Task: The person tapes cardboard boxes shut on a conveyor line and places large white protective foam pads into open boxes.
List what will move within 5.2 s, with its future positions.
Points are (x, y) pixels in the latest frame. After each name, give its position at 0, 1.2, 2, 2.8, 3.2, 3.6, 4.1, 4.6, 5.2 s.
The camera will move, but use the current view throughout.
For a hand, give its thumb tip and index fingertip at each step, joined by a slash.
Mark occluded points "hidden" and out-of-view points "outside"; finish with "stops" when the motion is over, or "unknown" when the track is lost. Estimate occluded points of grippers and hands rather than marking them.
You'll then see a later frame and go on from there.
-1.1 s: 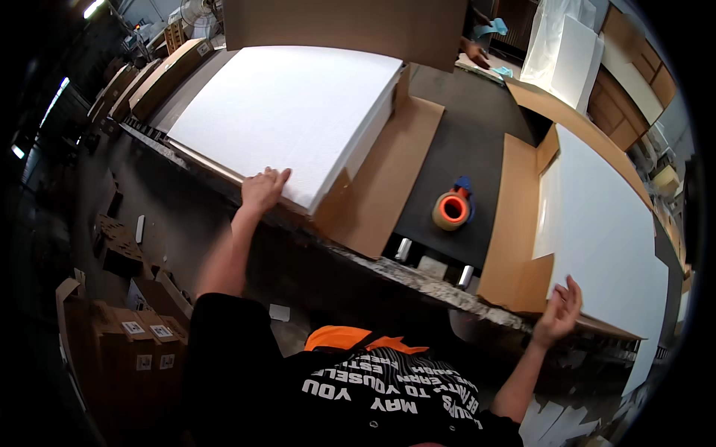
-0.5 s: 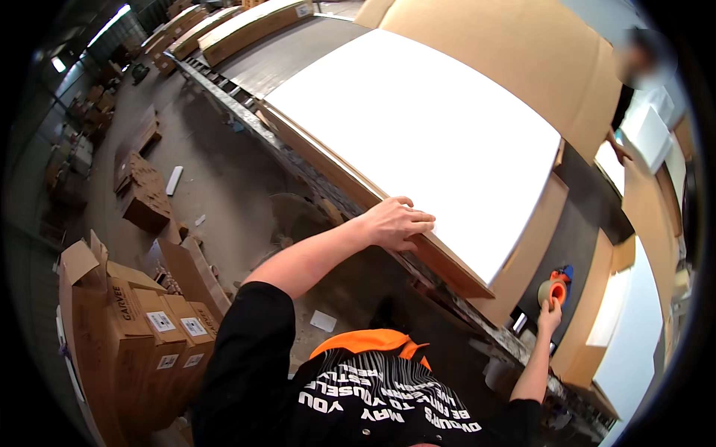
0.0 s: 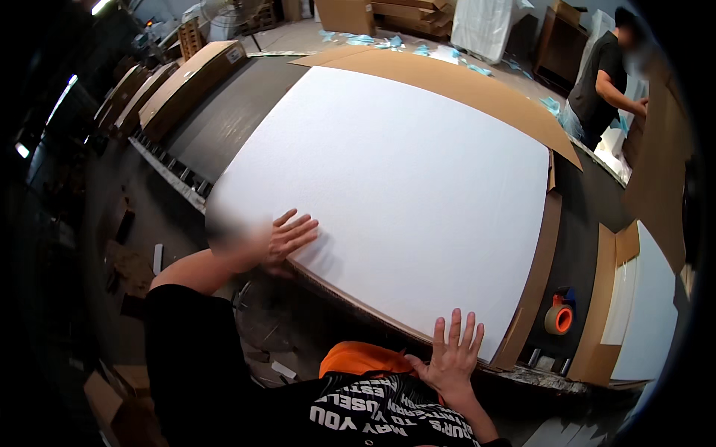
large brown cardboard box: (403, 201) (405, 172) (389, 179) (401, 200) (391, 192) (403, 183) (384, 184) stops
orange and blue tape dispenser: (560, 315) (560, 315) (560, 315) (560, 315) (560, 315) (560, 315) (536, 324) (480, 279) (414, 337)
right hand: (411, 354)/(444, 317) (585, 152)/(578, 156) (489, 335)/(515, 317) (408, 330)/(417, 322) (431, 311)/(437, 305) (434, 326)/(434, 326) (542, 332)/(544, 335) (473, 288)/(494, 271) (397, 347)/(411, 338)

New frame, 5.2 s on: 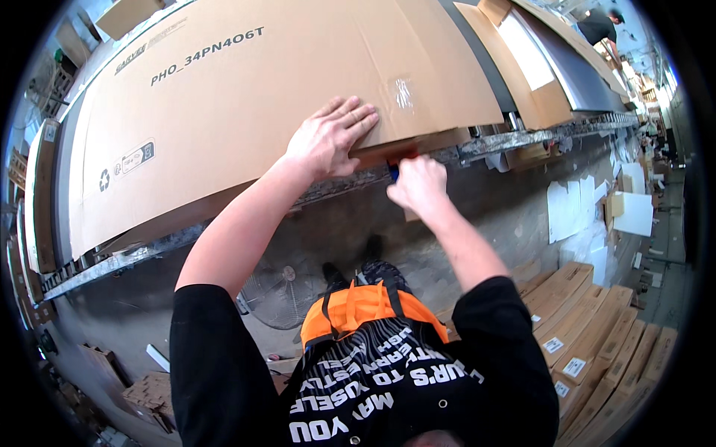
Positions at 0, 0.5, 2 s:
orange and blue tape dispenser: (405, 170) (418, 130) (238, 118)
left hand: (355, 158)/(374, 113) (231, 196)/(231, 133) (207, 204)/(202, 152)
right hand: (402, 188)/(405, 173) (418, 118)/(408, 89) (201, 112)/(223, 91)

